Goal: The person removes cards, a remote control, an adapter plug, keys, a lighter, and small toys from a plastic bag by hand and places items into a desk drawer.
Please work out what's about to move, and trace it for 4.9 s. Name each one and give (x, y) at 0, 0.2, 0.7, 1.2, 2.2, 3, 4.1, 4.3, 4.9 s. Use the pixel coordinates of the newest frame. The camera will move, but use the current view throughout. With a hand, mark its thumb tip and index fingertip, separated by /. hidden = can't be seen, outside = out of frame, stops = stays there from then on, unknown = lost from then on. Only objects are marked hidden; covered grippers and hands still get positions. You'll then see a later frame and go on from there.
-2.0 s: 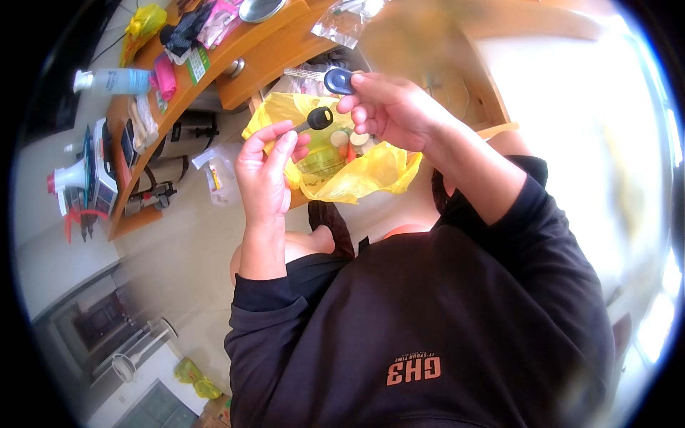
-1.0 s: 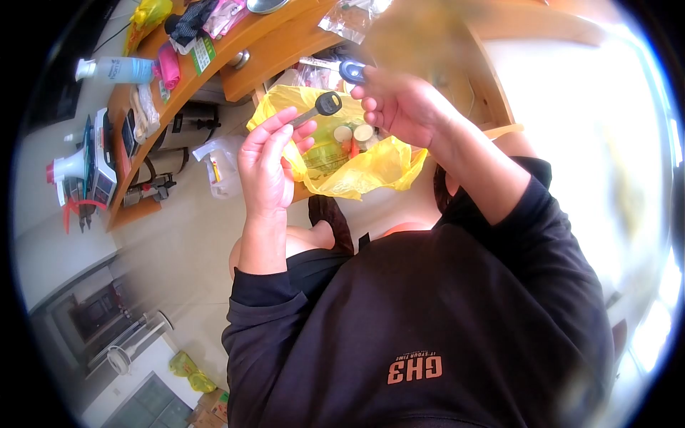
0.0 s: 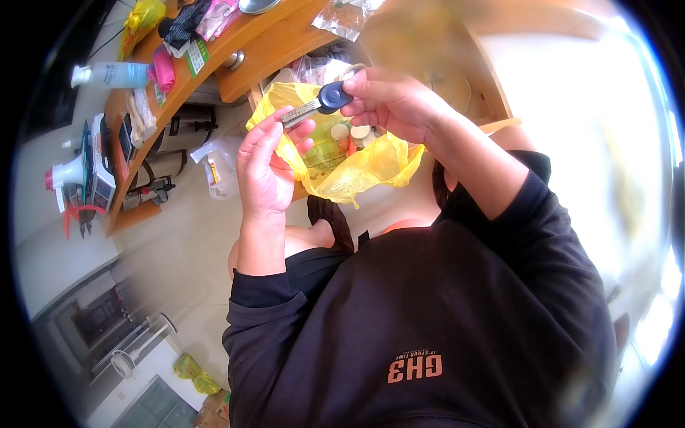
yellow plastic bag: (336, 148) (337, 147) (338, 144) (345, 119) (300, 179) (264, 184) (284, 184) (278, 179) (274, 171)
blue-headed key: (325, 102) (326, 102) (330, 101) (439, 89) hidden hidden hidden hidden hidden
left hand: (274, 128)/(286, 109) (279, 124)/(287, 111) (291, 129)/(295, 116) (301, 144)/(293, 103) (212, 189)/(218, 153) (195, 216)/(221, 151) (196, 212)/(232, 151) (207, 206)/(237, 146) (211, 196)/(235, 140)
right hand: (349, 82)/(348, 88) (349, 82)/(349, 88) (348, 93)/(335, 88) (429, 75)/(425, 75) (293, 342)/(289, 349) (341, 148)/(336, 147) (374, 135)/(369, 124) (372, 137)/(368, 127) (356, 150)/(353, 137)

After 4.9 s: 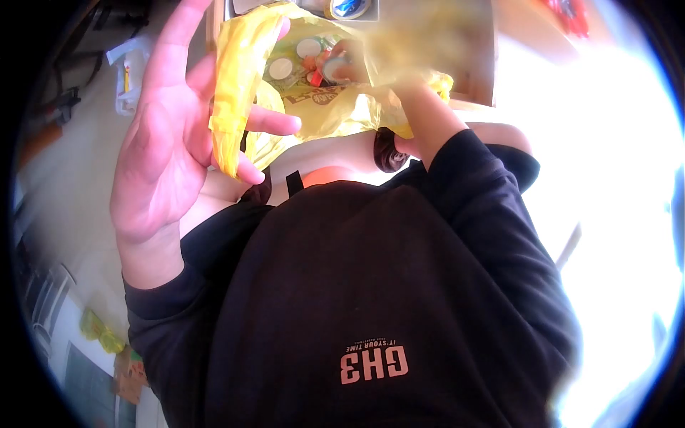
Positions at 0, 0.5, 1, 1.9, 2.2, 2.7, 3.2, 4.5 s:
yellow plastic bag: (316, 77) (318, 104) (319, 103) (328, 110) (331, 118) (346, 120) (333, 107) (307, 105)
left hand: (143, 113)/outside (82, 159)/outside (76, 165)/outside (124, 162)/(208, 0) (142, 189)/(217, 6) (158, 200)/(243, 6) (142, 197)/(225, 4) (68, 78)/outside
right hand: (337, 79)/(333, 62) (316, 63)/(317, 53) (322, 54)/(311, 45) (282, 102)/(276, 94) (341, 68)/(346, 55) (342, 79)/(349, 68) (319, 79)/(323, 66) (331, 61)/(332, 54)

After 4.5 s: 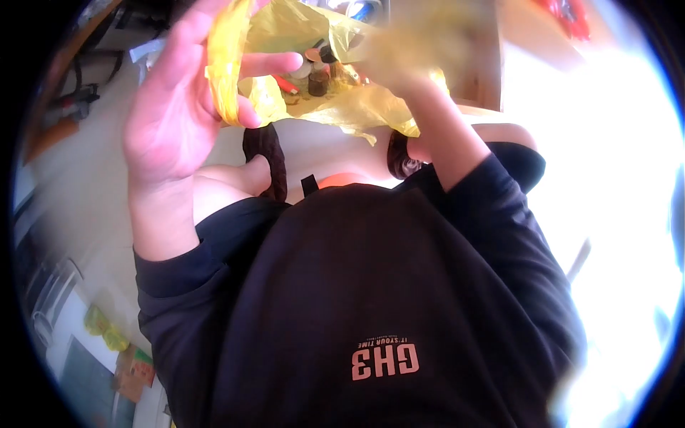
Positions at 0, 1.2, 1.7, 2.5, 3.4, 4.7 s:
yellow plastic bag: (316, 70) (415, 64) (404, 59) (396, 66) (393, 65) (405, 63)
blue key with pink tag: hidden (427, 10) (410, 16) (376, 45) (389, 38) (416, 5)
left hand: (157, 8)/outside (387, 28)/(380, 8) outside outside outside (369, 37)/(366, 24)
right hand: (342, 62)/(344, 58) outside (430, 5)/outside (401, 38)/(368, 39) (407, 29)/(383, 38) outside

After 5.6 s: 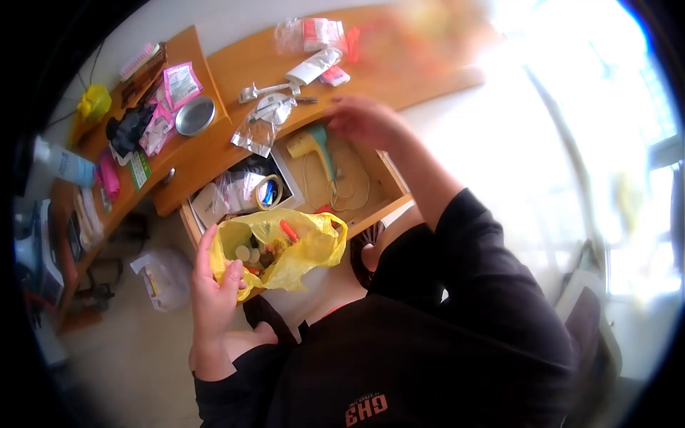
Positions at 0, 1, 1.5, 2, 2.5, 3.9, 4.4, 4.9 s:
yellow plastic bag: (278, 248) (235, 277) (228, 284) (226, 285) (226, 286) (218, 308) (206, 309) (208, 310)
left hand: (235, 262)/(217, 227) (188, 309)/(179, 257) (166, 317)/(175, 267) (179, 313)/(182, 265) (181, 313)/(181, 263) (157, 343)/(161, 278) (150, 343)/(150, 282) (154, 342)/(157, 281)
right hand: (343, 103)/(333, 103) (274, 247)/(271, 235) (270, 234)/(268, 222) (273, 222)/(270, 211) (275, 235)/(271, 225) (281, 247)/(273, 240) (247, 249)/(239, 246) (258, 254)/(254, 252)

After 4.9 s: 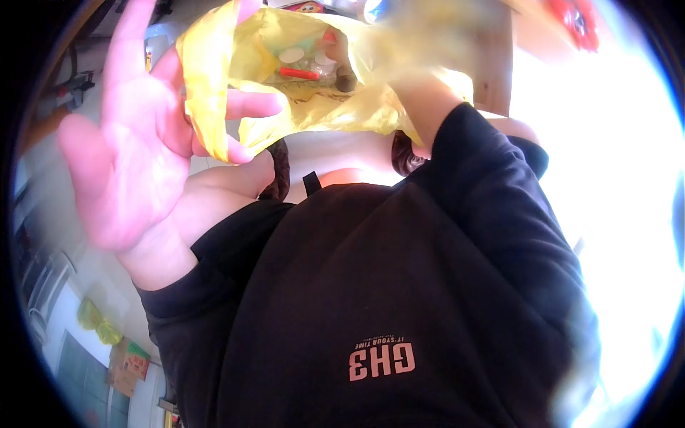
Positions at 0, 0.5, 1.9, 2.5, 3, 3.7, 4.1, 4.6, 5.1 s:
yellow plastic bag: (300, 75) hidden hidden (342, 79) (377, 51) (396, 69) (375, 57) (336, 49) (338, 60)
red and yellow lighter: hidden hidden hidden hidden (462, 128) (509, 67) outside outside outside
orange spiky ball: hidden hidden hidden (337, 70) (350, 54) (348, 148) (340, 162) (304, 164) (307, 155)
right hand: (335, 60)/(329, 56) (346, 58)/(346, 59) (349, 72)/(351, 62) (356, 78)/(350, 67) (453, 53)/(394, 46) (496, 44)/(478, 27) outside outside outside

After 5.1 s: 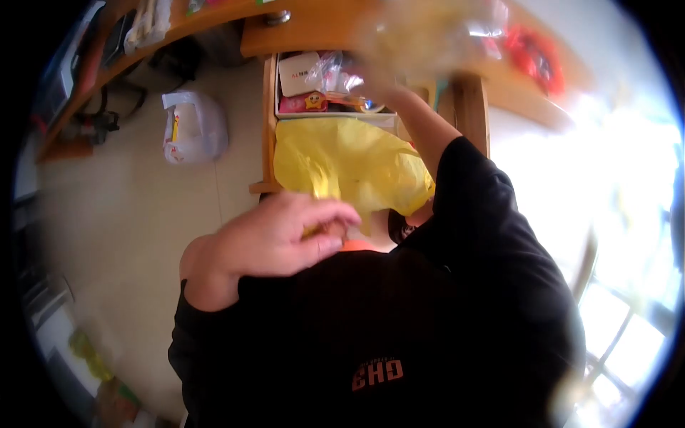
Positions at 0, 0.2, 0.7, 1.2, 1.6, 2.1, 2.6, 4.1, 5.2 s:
yellow plastic bag: (351, 169) (378, 185) (343, 178) (365, 200) (362, 196) (365, 187) (382, 170) (382, 150) (309, 161)
red and yellow lighter: (342, 88) (335, 124) (335, 124) (335, 124) (335, 124) hidden hidden hidden hidden
orange spiky ball: (333, 229) (329, 170) (223, 184) (290, 226) (287, 213) (297, 178) (354, 148) (343, 130) (350, 146)
blue spiky ball in clear wrapper: hidden hidden hidden hidden hidden (351, 141) (377, 154) (378, 140) (380, 150)
left hand: (334, 242)/(352, 221) (327, 173)/(338, 152) (163, 171)/(252, 162) (246, 198)/(306, 211) (245, 187)/(302, 200) (271, 146)/(312, 155) (342, 120)/(366, 127) (376, 150)/(364, 113) (377, 179)/(366, 142)
right hand: (346, 88)/(342, 71) (350, 75)/(336, 69) (390, 162)/(371, 139) (350, 155)/(333, 146) (327, 151)/(320, 140) (357, 139)/(359, 129) (390, 144)/(373, 135) (404, 157)/(406, 123) (382, 158)/(369, 136)

